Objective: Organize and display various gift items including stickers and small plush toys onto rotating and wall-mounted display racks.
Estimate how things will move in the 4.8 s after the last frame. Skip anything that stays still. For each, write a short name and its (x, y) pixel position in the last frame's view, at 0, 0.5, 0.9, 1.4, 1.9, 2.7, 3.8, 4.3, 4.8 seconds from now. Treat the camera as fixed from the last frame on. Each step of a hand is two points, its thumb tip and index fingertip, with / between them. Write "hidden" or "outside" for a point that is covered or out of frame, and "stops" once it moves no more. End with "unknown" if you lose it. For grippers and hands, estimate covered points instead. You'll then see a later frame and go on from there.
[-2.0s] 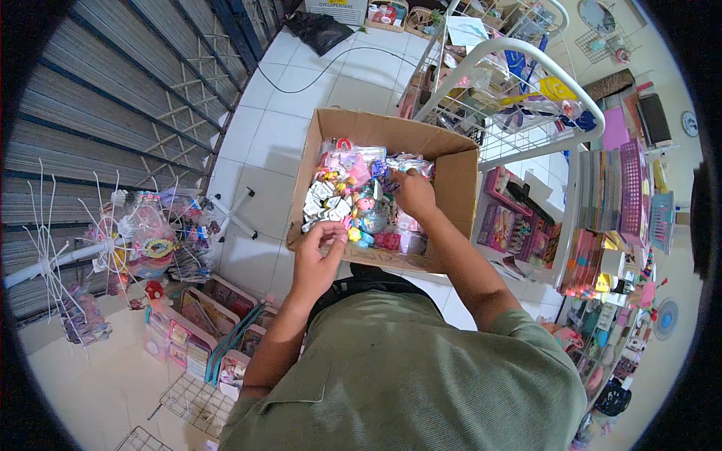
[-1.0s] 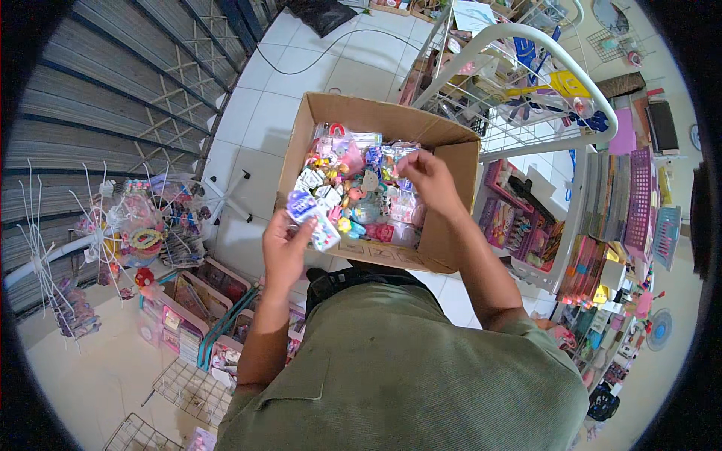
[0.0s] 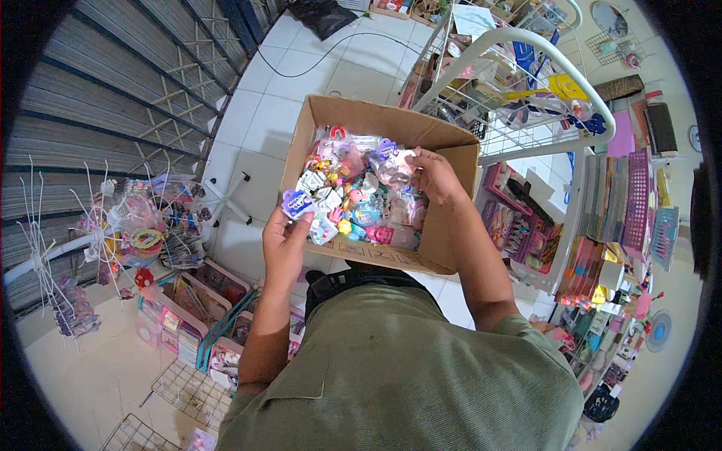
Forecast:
purple-header packet with colorful dotted card: (315, 221) (310, 226) (303, 232) (314, 226) (310, 229) (251, 272) (177, 329) (169, 319) (168, 315)
white-header clear accessory packet: (372, 185) (372, 185) (372, 185) (375, 185) (371, 182) (266, 247) (158, 310) (106, 292) (107, 282)
bunch of clear accessory packets: (391, 165) (387, 171) (391, 168) (407, 166) (407, 166) hidden hidden hidden hidden
left hand: (309, 214)/(307, 203) (304, 219)/(301, 206) (297, 223)/(290, 209) (309, 217)/(300, 202) (305, 221)/(293, 203) (243, 260)/(247, 255) (169, 331)/(169, 319) (161, 320)/(158, 311) (161, 315)/(159, 308)
right hand: (409, 156)/(406, 154) (397, 163)/(398, 162) (394, 167)/(397, 167) (387, 173)/(392, 165) (377, 183)/(379, 164) (264, 253)/(256, 235) (145, 302)/(148, 300) (99, 290)/(105, 286) (100, 278)/(105, 275)

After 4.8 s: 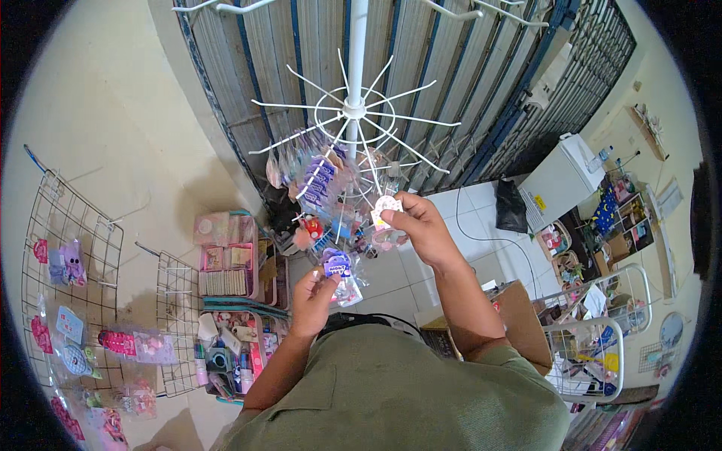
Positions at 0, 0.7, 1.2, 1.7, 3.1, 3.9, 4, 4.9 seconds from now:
purple-header packet with colorful dotted card: (343, 284) (345, 281) (358, 275) (353, 275) (355, 266) (374, 265) (381, 261) (433, 189)
white-header clear accessory packet: (387, 223) (367, 170) (367, 170) (367, 170) hidden hidden hidden hidden
purple-header packet of pink accessories: hidden hidden (356, 255) (388, 245) (372, 171) stops
left hand: (337, 277)/(340, 271) (337, 276)/(341, 268) (354, 269)/(357, 265) (345, 265)/(353, 263) (352, 267)/(334, 260) (360, 261)/(344, 242) (359, 259)/(344, 241) (353, 263)/(347, 253)
right hand: (385, 214)/(379, 215) (371, 162)/(369, 160) (373, 260)/(374, 251) (396, 237)/(394, 235) (390, 230)/(393, 215) (377, 251)/(378, 235) (384, 244)/(385, 232) (436, 168)/(432, 170)

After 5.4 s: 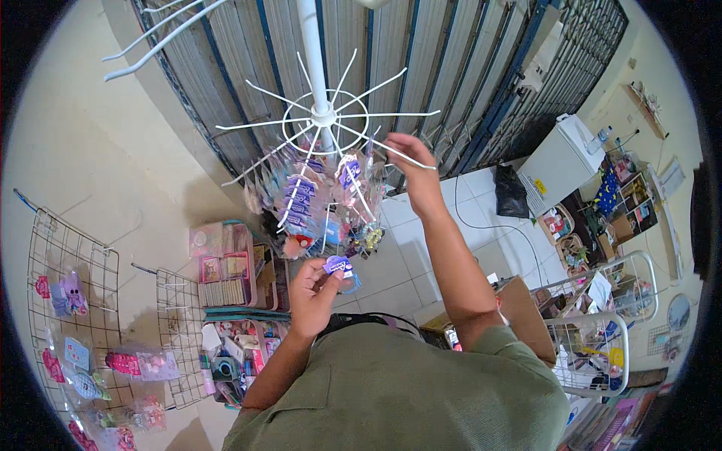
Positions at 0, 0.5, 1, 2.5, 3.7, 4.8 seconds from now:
purple-header packet of blue hair ties: (342, 273) (372, 250) (378, 237) (359, 175) stops
left hand: (337, 273)/(335, 263) (368, 255)/(365, 247) (364, 243)/(364, 235) (333, 283)/(338, 278) (463, 344)/(465, 342) (461, 333)/(461, 332)
right hand: (390, 152)/(388, 147) (377, 248)/(373, 240) (382, 226)/(377, 220) (409, 262)/(416, 248) (477, 345)/(486, 335) (471, 338)/(473, 327)

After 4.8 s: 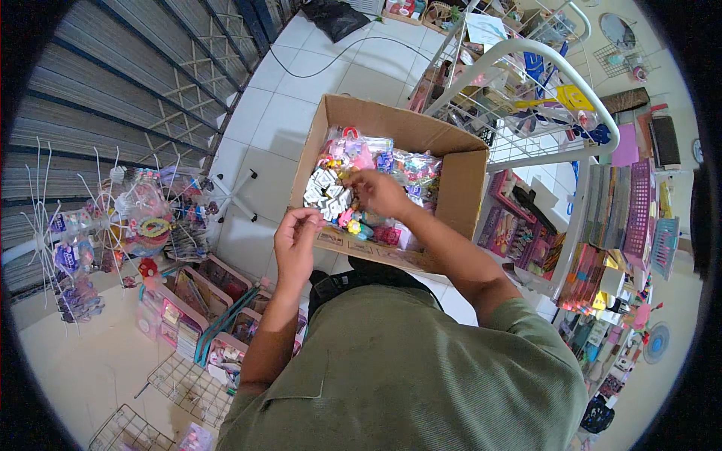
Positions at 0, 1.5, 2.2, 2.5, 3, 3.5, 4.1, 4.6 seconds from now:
bagged pink plush toy: (353, 153) (340, 139) (344, 193) (314, 196) (289, 206) (301, 200) (296, 213) (213, 293)
teal-header clear accessory packet: hidden hidden hidden (414, 172) (413, 166) (425, 167) (384, 162) (230, 234)
left hand: (315, 216)/(318, 213) (317, 214)/(321, 210) (345, 197)/(328, 170) (306, 204)/(295, 186) (276, 212)/(272, 196) (281, 204)/(282, 192) (262, 230)/(276, 211) (215, 315)/(214, 299)
right hand: (361, 192)/(353, 180) (345, 150)/(358, 139) (360, 190)/(345, 177) (402, 154)/(412, 148) (412, 181)/(424, 174) (459, 141)/(451, 145) (394, 159)/(378, 130) (238, 200)/(226, 189)

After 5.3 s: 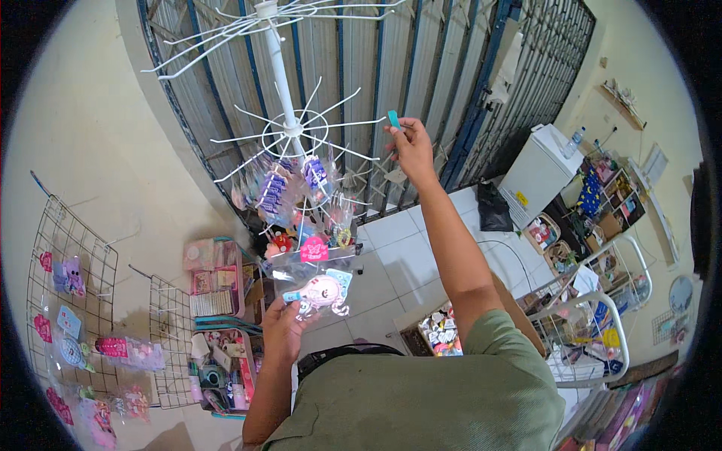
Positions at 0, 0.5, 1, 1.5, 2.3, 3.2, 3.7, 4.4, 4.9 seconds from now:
bagged pink plush toy: (317, 283) (337, 250) (300, 267) (230, 346) (167, 419) (103, 429) (83, 340) (73, 340) (73, 343)
teal-header clear accessory packet: (394, 140) (347, 144) (338, 144) stops
left hand: (293, 304)/(295, 291) (314, 273)/(315, 258) (286, 298)/(280, 282) (236, 371)/(226, 361) (166, 434)/(162, 430) unknown
right hand: (393, 129)/(395, 123) (349, 141)/(350, 135) (380, 165)/(386, 151) (237, 320)/(222, 295) (156, 402)/(154, 398) (84, 406)/(86, 405) (64, 311)/(66, 310) (66, 309)/(69, 307) (132, 306)/(127, 296)

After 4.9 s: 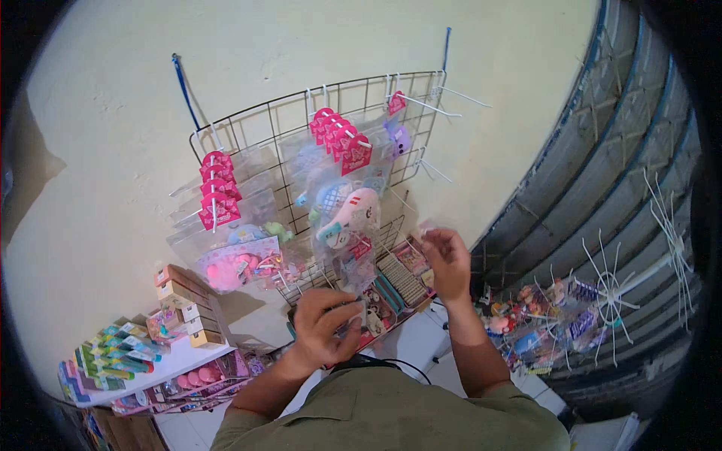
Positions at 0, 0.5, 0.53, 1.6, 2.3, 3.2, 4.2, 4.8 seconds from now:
left hand: (356, 318)/(357, 307) (383, 377)/(390, 366) (385, 380)/(393, 369) outside outside outside outside outside
right hand: (424, 246)/(428, 235) (406, 374)/(412, 368) (404, 379)/(410, 373) outside outside outside outside outside

